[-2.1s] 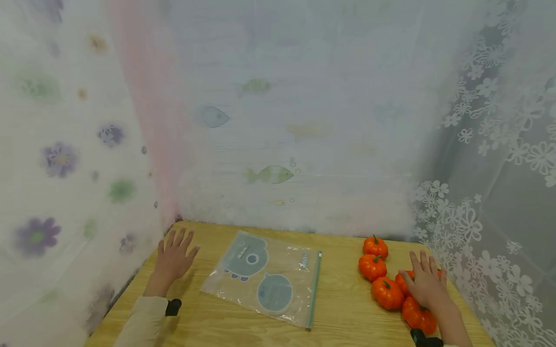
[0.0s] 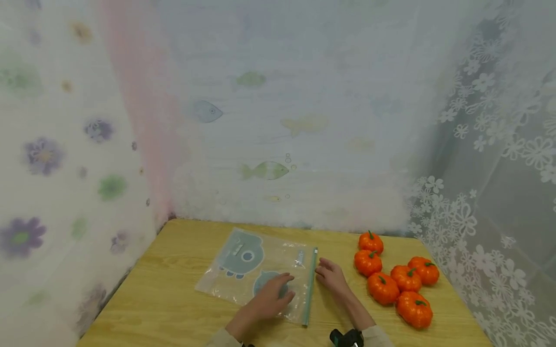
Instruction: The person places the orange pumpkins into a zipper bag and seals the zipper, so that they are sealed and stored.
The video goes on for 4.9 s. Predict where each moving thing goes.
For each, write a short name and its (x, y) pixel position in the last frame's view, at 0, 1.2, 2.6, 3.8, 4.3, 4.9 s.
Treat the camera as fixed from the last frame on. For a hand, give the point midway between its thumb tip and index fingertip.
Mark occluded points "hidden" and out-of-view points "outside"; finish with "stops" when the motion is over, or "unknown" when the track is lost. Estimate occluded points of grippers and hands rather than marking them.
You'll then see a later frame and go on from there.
left hand: (292, 285) (298, 278) (296, 272) (286, 265) (285, 263) (272, 261)
right hand: (317, 262) (307, 266) (296, 269) (293, 271) (290, 269) (295, 271)

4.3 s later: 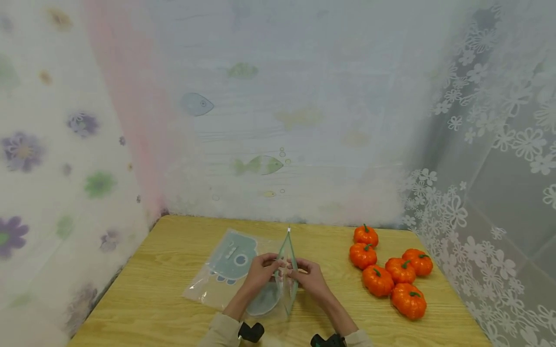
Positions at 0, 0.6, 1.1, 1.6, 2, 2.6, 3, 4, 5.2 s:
clear zipper bag with blue print: (246, 272) (249, 273) (256, 272) (256, 271) (253, 274) (252, 277) (252, 276) (258, 270) (253, 276)
left hand: (280, 258) (267, 257) (251, 253) (247, 256) (253, 256) (272, 263) (272, 262) (248, 255) (261, 256)
right hand: (285, 264) (291, 267) (304, 265) (304, 266) (302, 267) (292, 270) (291, 272) (301, 269) (319, 260)

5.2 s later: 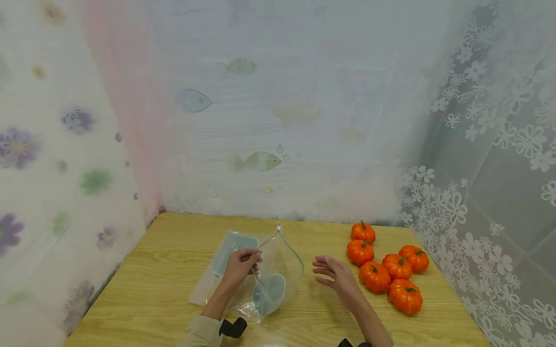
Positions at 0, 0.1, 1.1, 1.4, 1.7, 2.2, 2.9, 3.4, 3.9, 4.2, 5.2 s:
small orange pumpkin: (405, 297) (405, 297) (405, 297) (405, 297) (405, 297) (405, 297) (404, 295) (402, 296) (402, 295) (400, 292) (372, 288)
right hand: (317, 257) (320, 256) (370, 262) (384, 262) (396, 268) (400, 282) (399, 287) (398, 289) (401, 288) (401, 284) (372, 284)

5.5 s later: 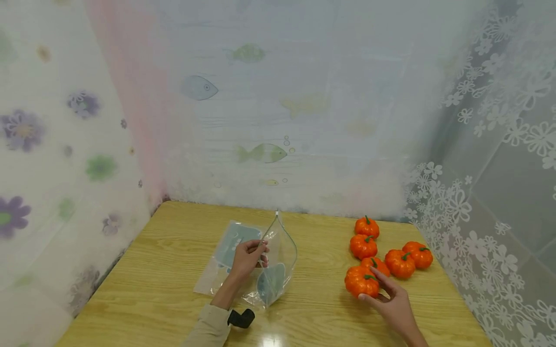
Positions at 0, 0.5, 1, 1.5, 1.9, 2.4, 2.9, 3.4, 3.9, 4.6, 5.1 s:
small orange pumpkin: (362, 282) (339, 284) (316, 279) (305, 271) (295, 268) (288, 266) (294, 266) (293, 267) (293, 269) (290, 269) (287, 266)
left hand: (265, 243) (266, 244) (268, 246) (268, 248) (270, 248) (271, 249) (273, 249) stops
right hand: (362, 279) (340, 279) (318, 277) (306, 270) (296, 265) (287, 263) (291, 264) (291, 263) (290, 265) (289, 265) (287, 262)

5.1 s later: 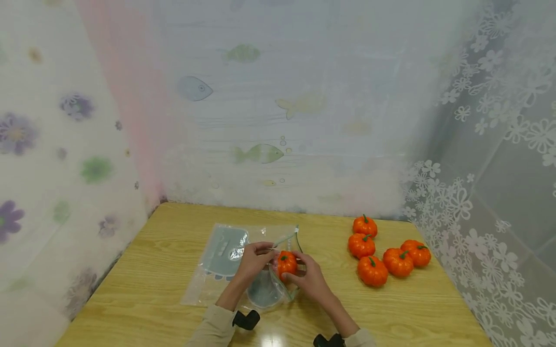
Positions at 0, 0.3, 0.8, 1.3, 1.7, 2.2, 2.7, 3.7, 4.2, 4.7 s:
right hand: (285, 262) (282, 261) (277, 262) (281, 259) (294, 258) (316, 263) (332, 262) (367, 260) (374, 265) (369, 268)

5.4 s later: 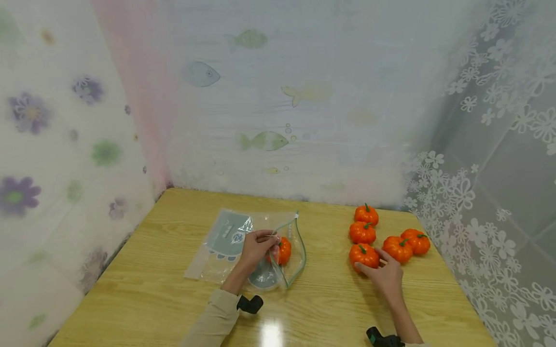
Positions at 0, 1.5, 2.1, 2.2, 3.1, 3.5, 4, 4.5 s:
small orange pumpkin: (364, 258) (307, 259) (299, 257) (298, 256) (293, 254) (292, 255) (289, 253) (287, 251)
right hand: (362, 255) (307, 257) (300, 256) (299, 255) (290, 251) (291, 252) (287, 251) (286, 249)

